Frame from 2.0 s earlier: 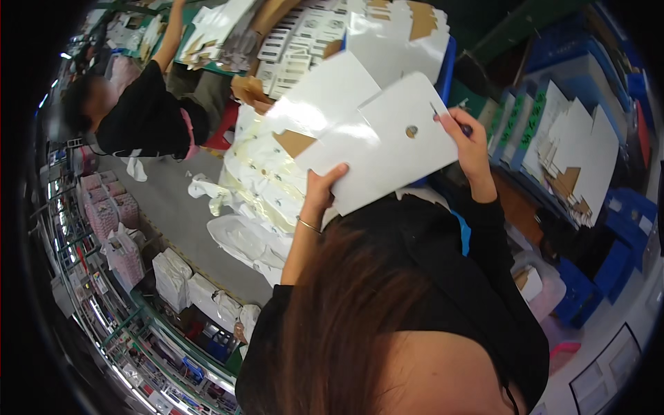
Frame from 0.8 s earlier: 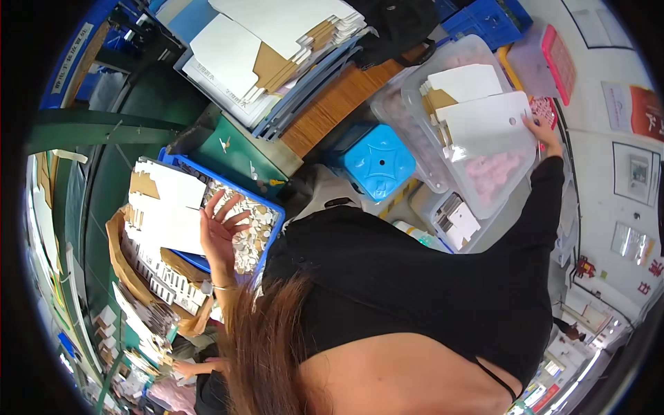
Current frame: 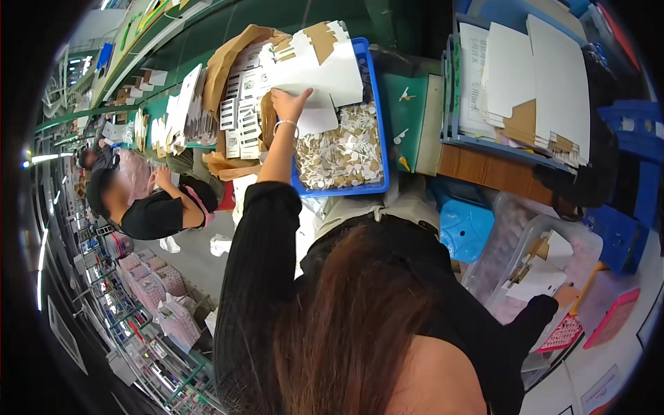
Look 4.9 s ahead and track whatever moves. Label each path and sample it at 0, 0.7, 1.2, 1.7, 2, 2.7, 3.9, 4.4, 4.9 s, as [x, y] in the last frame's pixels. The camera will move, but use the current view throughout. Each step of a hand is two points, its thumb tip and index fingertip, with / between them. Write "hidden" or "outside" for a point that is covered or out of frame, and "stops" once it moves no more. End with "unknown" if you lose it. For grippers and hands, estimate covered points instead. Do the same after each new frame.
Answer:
stack of white die-cut cardboard blanks: [542, 268] [523, 259] stops
stack of white die-cut cardboard blanks: [314, 75] [316, 84] [330, 135] [280, 138] [281, 143] [291, 191] [309, 186] [307, 180] [315, 167]
blue-handled awl: hidden hidden [389, 127] [351, 79] [266, 98] hidden [373, 184] [371, 163] [405, 147]
left hand: [309, 91]/[277, 88] [309, 100]/[280, 99] [310, 152]/[291, 141] [208, 172]/[254, 149] [292, 178]/[281, 160] [294, 228]/[286, 214] [298, 217]/[299, 197] [296, 209]/[298, 196] [315, 189]/[312, 193]
right hand: [568, 285]/[575, 292] [461, 170]/[475, 150] [371, 131]/[373, 112] [336, 85]/[333, 74] [259, 111]/[255, 94] [360, 134]/[334, 161] [372, 214]/[329, 173] [363, 182]/[332, 156] [399, 131]/[393, 145]

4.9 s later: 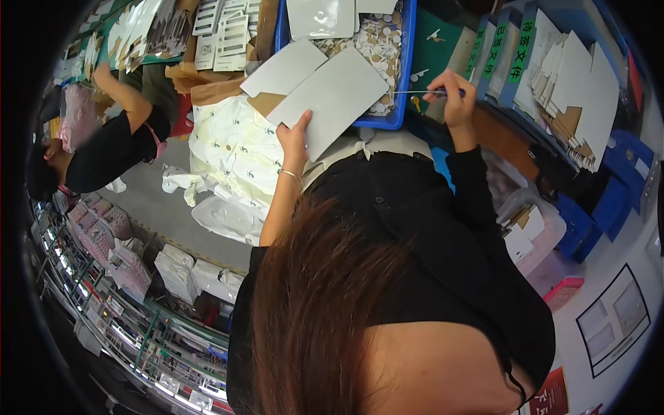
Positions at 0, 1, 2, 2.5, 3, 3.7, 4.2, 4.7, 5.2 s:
stack of white die-cut cardboard blanks: [314, 88] [317, 88] [323, 91] [322, 79] [316, 81] [315, 66] [576, 188] [523, 237] [521, 234]
stack of white die-cut cardboard blanks: [334, 15] [334, 15] [334, 15] [334, 15] [334, 15] [334, 15] [334, 15] [334, 15] outside
blue-handled awl: [444, 92] [430, 93] [419, 99] [419, 77] [426, 77] [437, 77] [509, 220] hidden hidden
left hand: [307, 115]/[299, 119] [315, 124]/[302, 123] [317, 112]/[310, 116] [320, 113]/[305, 111] [300, 127]/[294, 119] [294, 115]/[286, 105] [513, 183]/[514, 162] [388, 90]/[395, 93] outside
right hand: [443, 75]/[430, 86] [415, 78]/[418, 89] [406, 83]/[406, 95] [408, 66]/[409, 77] [417, 55]/[406, 47] [412, 76]/[408, 69] [510, 201]/[514, 200] [515, 250]/[508, 252] [519, 249]/[515, 256]

